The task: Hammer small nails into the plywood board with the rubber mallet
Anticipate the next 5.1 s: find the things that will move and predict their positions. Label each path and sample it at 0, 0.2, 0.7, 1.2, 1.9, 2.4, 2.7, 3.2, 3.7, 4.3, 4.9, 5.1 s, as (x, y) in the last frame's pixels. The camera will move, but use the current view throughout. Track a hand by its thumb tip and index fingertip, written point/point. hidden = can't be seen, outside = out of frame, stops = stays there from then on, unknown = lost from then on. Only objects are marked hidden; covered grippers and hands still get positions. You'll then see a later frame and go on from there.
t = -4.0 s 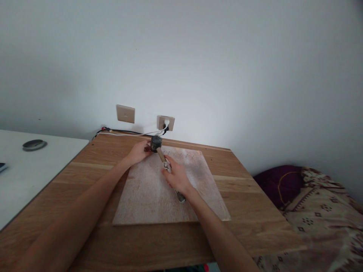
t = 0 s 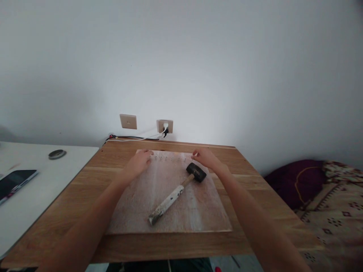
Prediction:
bunch of small metal nails: hidden hidden hidden hidden hidden hidden hidden (158, 154) (154, 157) (158, 159) (169, 175) (167, 169)
left hand: (149, 159)/(153, 157) (150, 157)/(155, 159) (156, 158)/(157, 160) (160, 159)/(162, 158) (153, 150)/(152, 151) (160, 159)/(163, 159) (163, 156)/(163, 158) (161, 152)/(158, 153) (156, 152)/(155, 152) (164, 152)/(163, 154) (171, 176)/(175, 171) (152, 171)/(154, 166)
right hand: (193, 156)/(193, 158) (191, 158)/(189, 160) (185, 158)/(181, 159) (176, 158)/(173, 159) (168, 157)/(164, 159) (170, 155)/(165, 157) (176, 160)/(171, 162) (178, 156)/(174, 155) (170, 156)/(168, 157) (160, 150)/(158, 151) (194, 177)/(189, 177) (203, 206)/(198, 201)

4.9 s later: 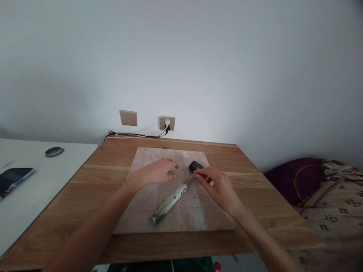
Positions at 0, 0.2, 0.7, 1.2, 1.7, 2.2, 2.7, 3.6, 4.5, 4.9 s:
rubber mallet with black head and white handle: (181, 190) (181, 190) (181, 190) (181, 190) (181, 190) (181, 190) (195, 184) (219, 184) (218, 174) (212, 167)
pale plywood board: (172, 185) (172, 185) (189, 186) (232, 186) (216, 183) (176, 177) stops
bunch of small metal nails: (171, 173) (170, 165) stops
left hand: (173, 174)/(177, 169) (154, 169)/(156, 164) (159, 181)/(158, 182) (213, 198)/(211, 190) (192, 200)/(192, 192) (146, 187)/(148, 184) (164, 164)/(167, 164) (193, 150)/(195, 150) (193, 154)/(197, 151) (192, 154)/(196, 149)
right hand: (197, 176)/(192, 175) (207, 205)/(201, 200) (229, 212)/(225, 205) (285, 215)/(284, 206) (266, 215)/(262, 207) (217, 204)/(216, 195) (184, 186)/(187, 194) (219, 197)/(218, 181) (217, 180)/(213, 176) (211, 173)/(208, 170)

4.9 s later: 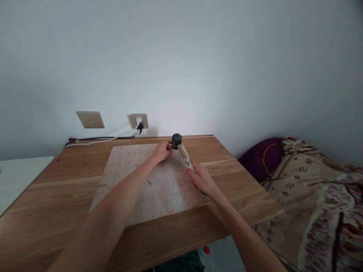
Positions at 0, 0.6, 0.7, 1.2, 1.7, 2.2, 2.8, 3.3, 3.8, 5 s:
rubber mallet with black head and white handle: (188, 162) (187, 163) (187, 164) (188, 164) (189, 162) (186, 163) (181, 164) (181, 163) (183, 163) hidden
small metal nail: (149, 182) (149, 182) (149, 182) (158, 161) (164, 146) (167, 147) hidden hidden hidden hidden
left hand: (170, 151)/(174, 146) (168, 151)/(174, 145) (168, 151)/(172, 145) (147, 185)/(153, 190) (162, 148)/(164, 147) (165, 151)/(167, 150) (151, 159)/(153, 158) (142, 163)/(146, 164) (140, 165)/(146, 164) (159, 152)/(161, 145)
right hand: (187, 169)/(184, 166) (187, 170)/(184, 167) (187, 170)/(184, 167) (186, 170)/(183, 166) (187, 169)/(184, 166) (185, 170)/(182, 164) (180, 170)/(177, 166) stops

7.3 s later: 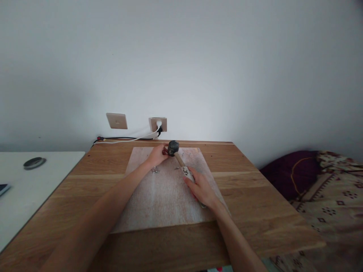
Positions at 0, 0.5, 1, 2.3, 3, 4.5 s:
rubber mallet with black head and white handle: (185, 171) (193, 167) (190, 168) (179, 168) (181, 168) (174, 170)
small metal nail: (177, 168) (169, 159) (162, 150) hidden hidden hidden
left hand: (167, 157)/(171, 147) (176, 170)/(177, 172) (163, 152)/(164, 150) (154, 164)/(156, 161) (155, 155)/(158, 156) (154, 157)/(154, 154)
right hand: (185, 177)/(181, 170) (190, 172)/(188, 167) (188, 174)/(185, 169) (178, 175)/(174, 170) (179, 174)/(176, 169) (173, 178)/(170, 171)

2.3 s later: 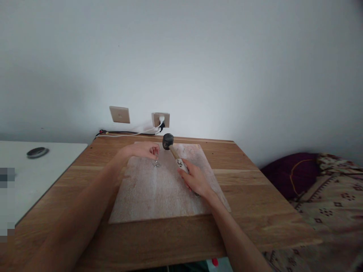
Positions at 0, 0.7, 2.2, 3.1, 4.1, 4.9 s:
rubber mallet with black head and white handle: (180, 163) (182, 163) (176, 165) (178, 165) (177, 165) (170, 165)
left hand: (156, 159)/(157, 156) (157, 150)/(160, 151) (156, 152)/(156, 149) (150, 147)/(152, 148) (156, 150)/(157, 149) (156, 169)/(153, 166)
right hand: (180, 170)/(175, 165) (181, 169)/(177, 164) (175, 172)/(171, 166) (176, 172)/(173, 166) (174, 172)/(172, 165) (167, 172)/(165, 165)

